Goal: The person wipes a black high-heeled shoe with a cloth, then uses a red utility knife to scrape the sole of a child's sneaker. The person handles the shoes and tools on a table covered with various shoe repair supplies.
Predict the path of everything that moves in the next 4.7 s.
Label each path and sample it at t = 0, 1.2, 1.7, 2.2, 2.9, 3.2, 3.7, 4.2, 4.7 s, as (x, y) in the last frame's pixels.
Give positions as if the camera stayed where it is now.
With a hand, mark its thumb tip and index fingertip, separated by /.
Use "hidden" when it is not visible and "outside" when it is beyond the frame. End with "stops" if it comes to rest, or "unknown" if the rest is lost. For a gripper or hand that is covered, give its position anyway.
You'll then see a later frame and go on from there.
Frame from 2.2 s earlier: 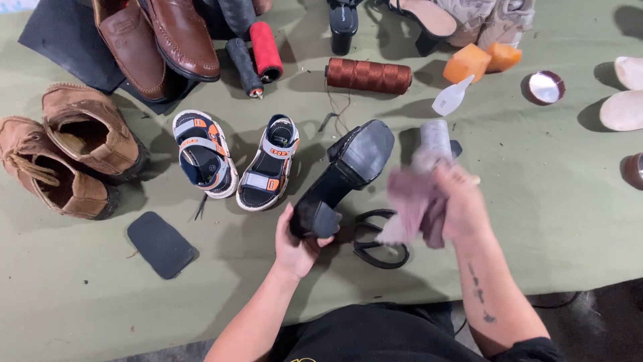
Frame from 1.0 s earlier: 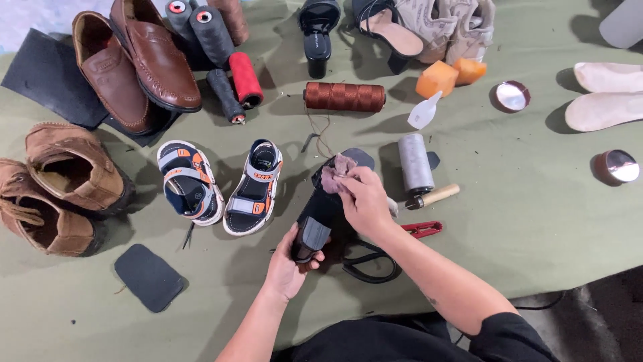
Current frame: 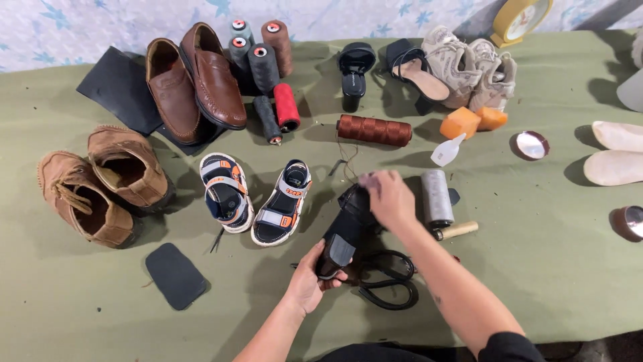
black high-heeled shoe: (347, 229) (358, 219) (353, 221) (361, 214) (360, 216) (361, 218) (354, 209) (329, 199) (358, 200)
pinkish-purple cloth: (369, 182) (359, 220) (365, 223) (328, 252) (326, 246) (337, 243) (349, 209) (397, 219) (399, 222)
left hand: (322, 242)/(343, 249) (316, 238)/(341, 249) (312, 238)/(339, 253) (314, 236)/(338, 247) (317, 242)/(332, 255) (331, 247)/(342, 242) (319, 231)/(345, 237) (317, 240)/(308, 216) (359, 250)/(347, 216)
right hand: (373, 185)/(371, 181) (361, 242)/(349, 238) (346, 259)/(345, 251) (335, 263)/(320, 246) (325, 254)/(317, 251) (336, 250)/(330, 248) (357, 223)/(342, 206) (416, 196)/(412, 184) (413, 199)/(407, 189)

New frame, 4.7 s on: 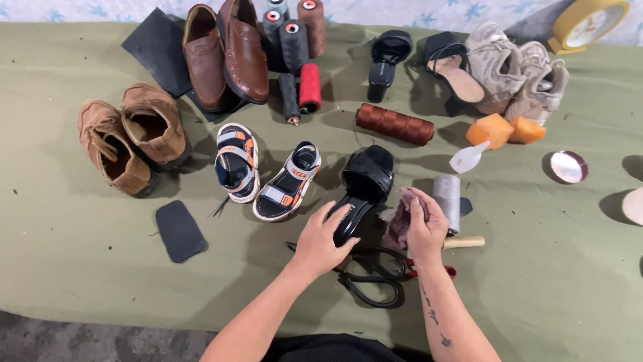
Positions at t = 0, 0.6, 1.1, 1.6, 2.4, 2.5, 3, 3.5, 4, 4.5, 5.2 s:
black high-heeled shoe: (360, 191) (397, 128) (429, 48) (429, 59) (421, 71) stops
pinkish-purple cloth: (399, 221) (394, 212) (390, 208) (393, 206) (388, 210) (386, 210) (386, 210) (386, 211) (378, 210) (378, 212) (350, 167)
child's grey and orange sandal: (287, 182) (287, 182) (287, 182) (287, 182) (305, 173) (303, 174) (310, 174) (330, 190) (329, 192) (332, 192) (342, 199)
left hand: (354, 241)/(348, 205) (376, 151)/(377, 124) (446, 63)/(419, 54) (444, 102)/(425, 78) (314, 192)/(291, 153) (314, 196)/(286, 156) (312, 176)/(312, 173) (316, 183)/(333, 182) (336, 210)/(331, 192) (344, 204)/(338, 195) (352, 215)/(341, 209)
right hand: (417, 199)/(413, 189) (403, 199)/(398, 190) (394, 201)/(390, 195) (397, 202)/(391, 196) (383, 205)/(381, 198) (383, 206)/(381, 199) (384, 206)/(382, 198) (381, 206)/(380, 199) (372, 212)/(378, 200) (373, 221)/(382, 204) (350, 173)/(360, 177)

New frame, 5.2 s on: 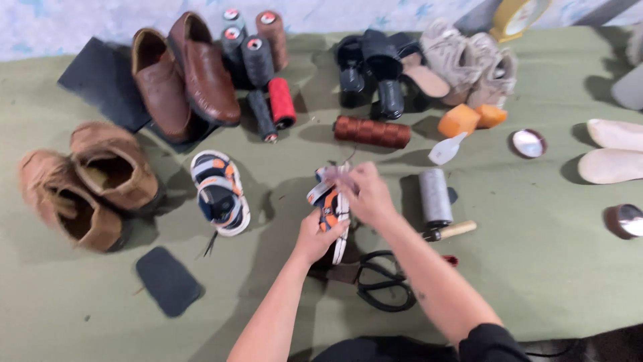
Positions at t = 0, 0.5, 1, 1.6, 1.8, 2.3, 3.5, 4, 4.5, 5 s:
pinkish-purple cloth: (337, 179) (342, 174) (350, 186) (354, 194) (358, 177) (357, 182) (413, 198) (421, 210) stops
child's grey and orange sandal: (333, 211) (337, 210) (338, 211) (342, 211) (340, 210) (341, 210) (342, 211) (322, 230) (325, 231) (340, 242)
red thread snips: (450, 261) (450, 261) (450, 261) (450, 261) (450, 261) (450, 261) (450, 261) (435, 263) (421, 264) (441, 268)
light grey thread spool: (435, 197) (435, 197) (435, 197) (435, 197) (435, 197) (435, 197) (450, 196) (469, 194) stops
left hand: (347, 226)/(334, 222) (347, 226)/(333, 225) (351, 229)/(337, 222) (352, 234)/(339, 221) (354, 232)/(340, 218) (353, 234)/(342, 218) (352, 231)/(341, 220) (319, 242)/(314, 246) (314, 245)/(308, 244) (327, 269)/(323, 239)
right hand: (339, 185)/(348, 187) (342, 176)/(345, 173) (347, 188)/(347, 186) (352, 193)/(363, 200) (357, 175)/(367, 184) (356, 183)/(360, 182) (394, 237)/(403, 217) (415, 258)/(415, 244) (427, 266)/(419, 256) (440, 273)/(437, 262)

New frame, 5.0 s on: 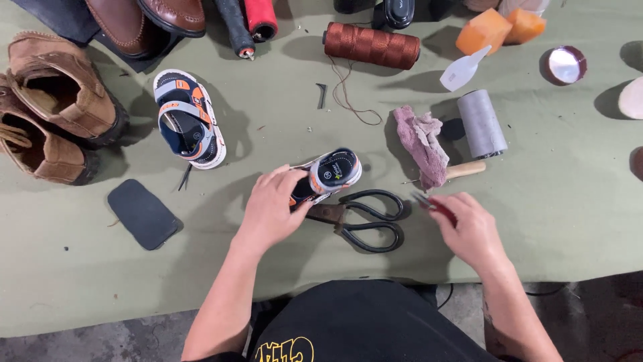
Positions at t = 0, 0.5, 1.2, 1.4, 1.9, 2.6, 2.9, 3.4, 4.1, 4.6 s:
child's grey and orange sandal: (321, 178) (329, 175) (326, 191) stops
red thread snips: (435, 207) (397, 220) (362, 213) (359, 214) (387, 188) (383, 201) (379, 198) (368, 197) stops
left hand: (309, 205)/(305, 174) (334, 182)/(319, 157) (338, 197)/(327, 151) (340, 201)/(329, 153) (341, 203)/(331, 158) (337, 198)/(326, 152) (340, 200)/(329, 152) (341, 201)/(331, 153) (343, 204)/(334, 159) (339, 205)/(332, 163)
right hand: (433, 213)/(432, 200) (401, 204)/(390, 189) (350, 191)/(349, 189) (349, 190)/(349, 187) (379, 163)/(371, 170) (374, 209)/(383, 185) (369, 200)/(375, 180) (366, 202)/(366, 184) (364, 202)/(364, 185) (362, 201)/(362, 189)

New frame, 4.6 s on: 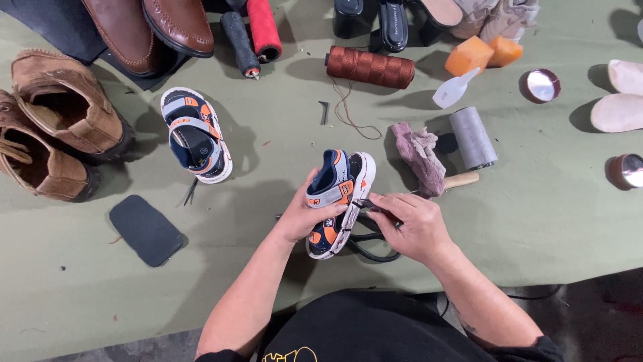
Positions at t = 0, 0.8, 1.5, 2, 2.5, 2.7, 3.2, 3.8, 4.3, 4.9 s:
child's grey and orange sandal: (339, 202) (339, 201) (329, 187) (336, 188) (337, 177) (340, 183) (325, 193) (319, 189) (315, 186) (324, 191)
red thread snips: (378, 206) (377, 206) (401, 198) (405, 197) (408, 214) (412, 222) (388, 233) (381, 219) (357, 209) (380, 210)
left hand: (349, 216)/(341, 176) (348, 213)/(340, 171) (336, 208)/(311, 161) (349, 206)/(347, 190) (341, 195)/(293, 144) (327, 208)/(313, 151) (310, 198)/(311, 153) (332, 193)/(295, 156) (339, 190)/(298, 156) (331, 191)/(308, 161)
right hand: (371, 211)/(371, 199) (372, 213)/(374, 198) (388, 202)/(388, 181) (374, 189)/(378, 169) (376, 204)/(386, 189) (385, 207)/(394, 193) (366, 226)/(368, 207) (368, 195)/(365, 194) (355, 194)/(357, 191) (351, 213)/(358, 193)

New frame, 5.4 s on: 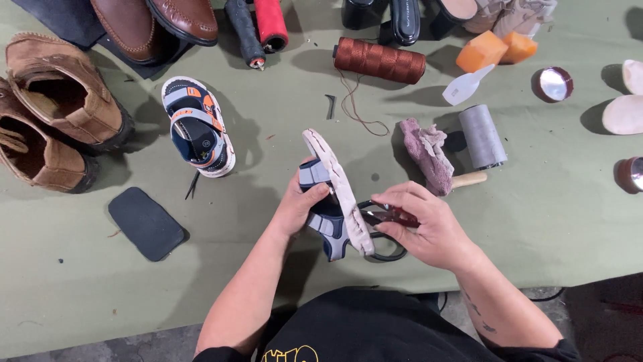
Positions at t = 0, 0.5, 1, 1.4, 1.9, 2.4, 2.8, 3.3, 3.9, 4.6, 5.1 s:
child's grey and orange sandal: (335, 196) (337, 203) (332, 203) (324, 199) (322, 202) (324, 204) (324, 204) (303, 178) (315, 158) stops
red thread snips: (394, 215) (408, 204) (396, 208) (373, 222) (358, 222) (357, 221) (355, 222) (414, 195) (433, 194) stops
left hand: (331, 187)/(322, 161) (339, 192)/(337, 180) (341, 188)/(341, 178) (321, 184)/(325, 176) (323, 192)/(325, 175) (327, 195)/(328, 176) (328, 195)/(330, 175) (310, 164)/(278, 147) (450, 296)/(484, 272) (492, 277)/(484, 277) (476, 284)/(475, 282)
right hand: (377, 220)/(376, 200) (424, 168)/(403, 168) (392, 219)/(388, 193) (367, 227)/(362, 208) (365, 229)/(359, 216) (369, 227)/(363, 215) (362, 228)/(357, 219) (409, 199)/(411, 184) (590, 285)/(603, 279) (556, 264)/(602, 255) (576, 238)/(621, 226)

